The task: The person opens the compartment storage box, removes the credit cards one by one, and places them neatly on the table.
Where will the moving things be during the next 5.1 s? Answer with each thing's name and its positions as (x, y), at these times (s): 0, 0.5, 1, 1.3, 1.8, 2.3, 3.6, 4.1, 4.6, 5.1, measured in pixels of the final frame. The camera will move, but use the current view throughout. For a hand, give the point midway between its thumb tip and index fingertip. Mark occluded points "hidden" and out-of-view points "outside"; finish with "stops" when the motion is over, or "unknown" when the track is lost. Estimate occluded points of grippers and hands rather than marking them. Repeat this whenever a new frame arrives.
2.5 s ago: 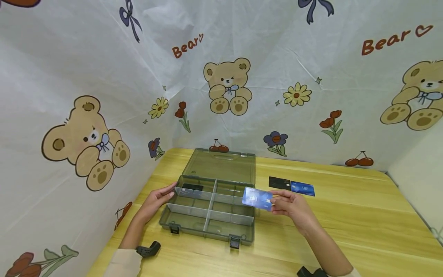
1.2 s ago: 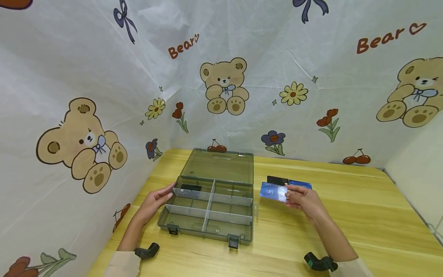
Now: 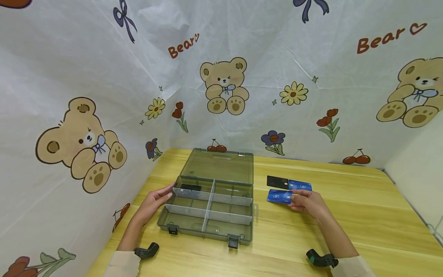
right hand: (295, 195) (295, 195) (295, 195) (296, 195) (298, 193) (299, 192) (293, 188) (284, 200) stops

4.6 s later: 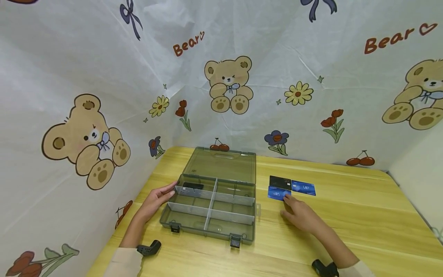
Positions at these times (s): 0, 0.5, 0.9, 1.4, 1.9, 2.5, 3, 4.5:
right hand: (286, 206) (285, 203) (276, 185) (250, 170) (229, 170) (213, 168) (207, 171) (204, 177)

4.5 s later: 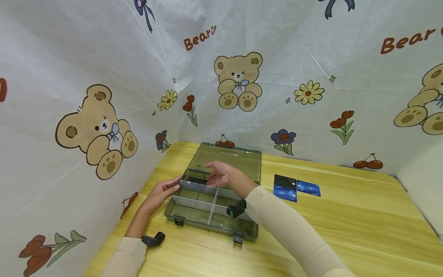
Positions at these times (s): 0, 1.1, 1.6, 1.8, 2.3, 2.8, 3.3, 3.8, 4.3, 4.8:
black credit card: (197, 182) (196, 180) (196, 179) (197, 179) (196, 179) (196, 177) (198, 176) (199, 176) (202, 175) (207, 175)
right hand: (209, 173) (208, 175) (204, 177) (204, 176) (202, 177) (204, 177) (207, 173) (210, 173) (214, 172) (219, 174)

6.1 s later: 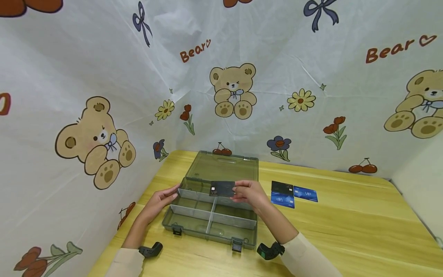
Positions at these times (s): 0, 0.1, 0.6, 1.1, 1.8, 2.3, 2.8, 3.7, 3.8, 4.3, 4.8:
black credit card: (223, 189) (225, 190) (233, 192) (244, 195) (266, 195) (277, 191) (289, 188) (308, 192) (309, 194) (313, 198) (312, 202)
right hand: (236, 188) (238, 188) (248, 191) (259, 194) (280, 195) (291, 192) (304, 189) (323, 194) (324, 195) (326, 200) (326, 202)

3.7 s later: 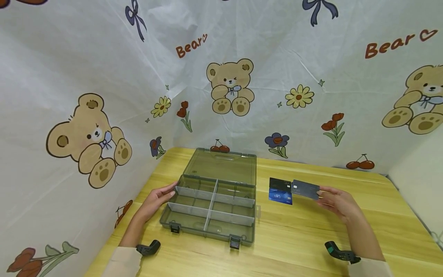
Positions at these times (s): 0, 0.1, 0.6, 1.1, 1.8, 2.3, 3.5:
black credit card: (306, 189) (307, 191) (311, 195) (310, 199) (308, 201) (306, 201) hidden
right hand: (321, 191) (322, 192) (324, 197) (324, 199) stops

